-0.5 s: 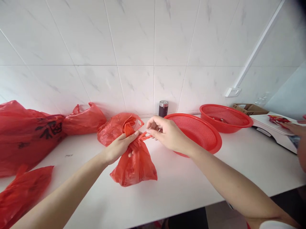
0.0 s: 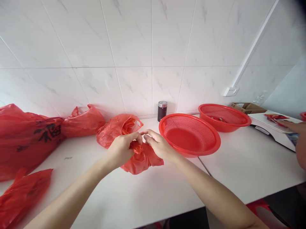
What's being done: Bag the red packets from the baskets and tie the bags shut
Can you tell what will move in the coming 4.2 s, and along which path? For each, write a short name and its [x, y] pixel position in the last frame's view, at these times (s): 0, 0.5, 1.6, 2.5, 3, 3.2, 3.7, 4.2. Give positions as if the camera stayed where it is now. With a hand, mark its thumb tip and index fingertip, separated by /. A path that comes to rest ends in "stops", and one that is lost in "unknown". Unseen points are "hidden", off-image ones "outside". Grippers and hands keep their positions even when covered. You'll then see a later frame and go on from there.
red plastic bag of red packets: [140, 159] [140, 157] [137, 181] [139, 178] [147, 173] [147, 172] [144, 169] [143, 172]
left hand: [131, 150]/[141, 147] [135, 138]/[143, 131] [115, 166]/[121, 174] [130, 151]/[130, 160] [140, 155]/[145, 155] [138, 153]/[142, 156] [134, 152]/[134, 159] [135, 153]/[135, 157]
right hand: [144, 134]/[139, 135] [145, 143]/[140, 128] [161, 154]/[164, 161] [152, 174]/[146, 173] [152, 162]/[153, 153] [154, 166]/[151, 155] [156, 160]/[150, 156] [154, 163]/[150, 163]

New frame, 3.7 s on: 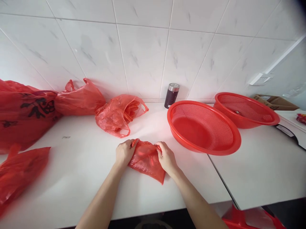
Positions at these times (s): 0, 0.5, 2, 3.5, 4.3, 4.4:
red plastic bag of red packets: [146, 161] [145, 163] [141, 170] [55, 176] [30, 172] [30, 172]
left hand: [136, 140]/[136, 147] [137, 141]/[137, 145] [132, 140]/[130, 149] [81, 156]/[68, 156] [143, 152]/[143, 150] [134, 139]/[131, 133]
right hand: [160, 152]/[154, 147] [157, 154]/[153, 154] [150, 159]/[154, 161] [163, 151]/[163, 154] [159, 152]/[155, 154] [158, 151]/[156, 154]

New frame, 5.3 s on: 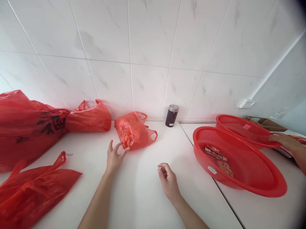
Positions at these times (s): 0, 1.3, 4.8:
translucent red plastic bag: [133, 131] [131, 132] [139, 142]
left hand: [127, 148]/[122, 143] [118, 142]/[118, 139] [125, 191]/[126, 180]
right hand: [159, 169]/[158, 169] [147, 144]/[148, 138] [156, 151]/[155, 151]

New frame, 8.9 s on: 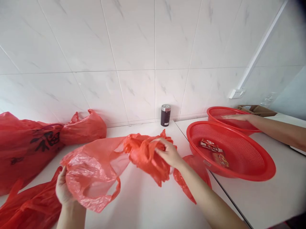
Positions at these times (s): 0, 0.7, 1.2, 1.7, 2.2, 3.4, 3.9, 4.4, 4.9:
translucent red plastic bag: [93, 174] [99, 166] [112, 171] [127, 177] [144, 184] [166, 175] [166, 187] [175, 190] [178, 194]
bunch of crumpled red plastic bags: [149, 156] [156, 171] [142, 135] [138, 133] stops
handful of dark red snack packets: [210, 146] [210, 146] [210, 146] [210, 146] [210, 146] [210, 146] [210, 146] [211, 152] [211, 154]
left hand: [72, 167]/[76, 161] [75, 172]/[78, 169] unknown
right hand: [155, 149]/[151, 143] [177, 209]/[181, 173] [142, 149]/[140, 139] [147, 146]/[143, 145] [159, 166]/[154, 165] [173, 160]/[167, 161] [183, 186]/[172, 176] [200, 150]/[204, 142] [198, 148]/[198, 145]

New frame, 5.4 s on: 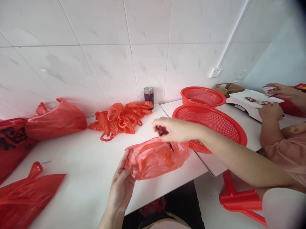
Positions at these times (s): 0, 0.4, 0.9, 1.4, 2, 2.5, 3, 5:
translucent red plastic bag: [154, 159] [144, 164] [146, 164] [147, 164] [148, 164] [143, 160] [144, 163] [141, 167]
handful of dark red snack packets: [162, 131] [148, 158] [151, 157] hidden hidden [155, 158] [156, 157] [152, 156]
red and orange snack packets: hidden hidden hidden [187, 131] [143, 158] [142, 160] [144, 160] [146, 161]
left hand: [131, 165]/[127, 150] [121, 170]/[118, 154] [119, 174]/[117, 160] unknown
right hand: [162, 139]/[155, 136] [155, 152]/[140, 148] unknown

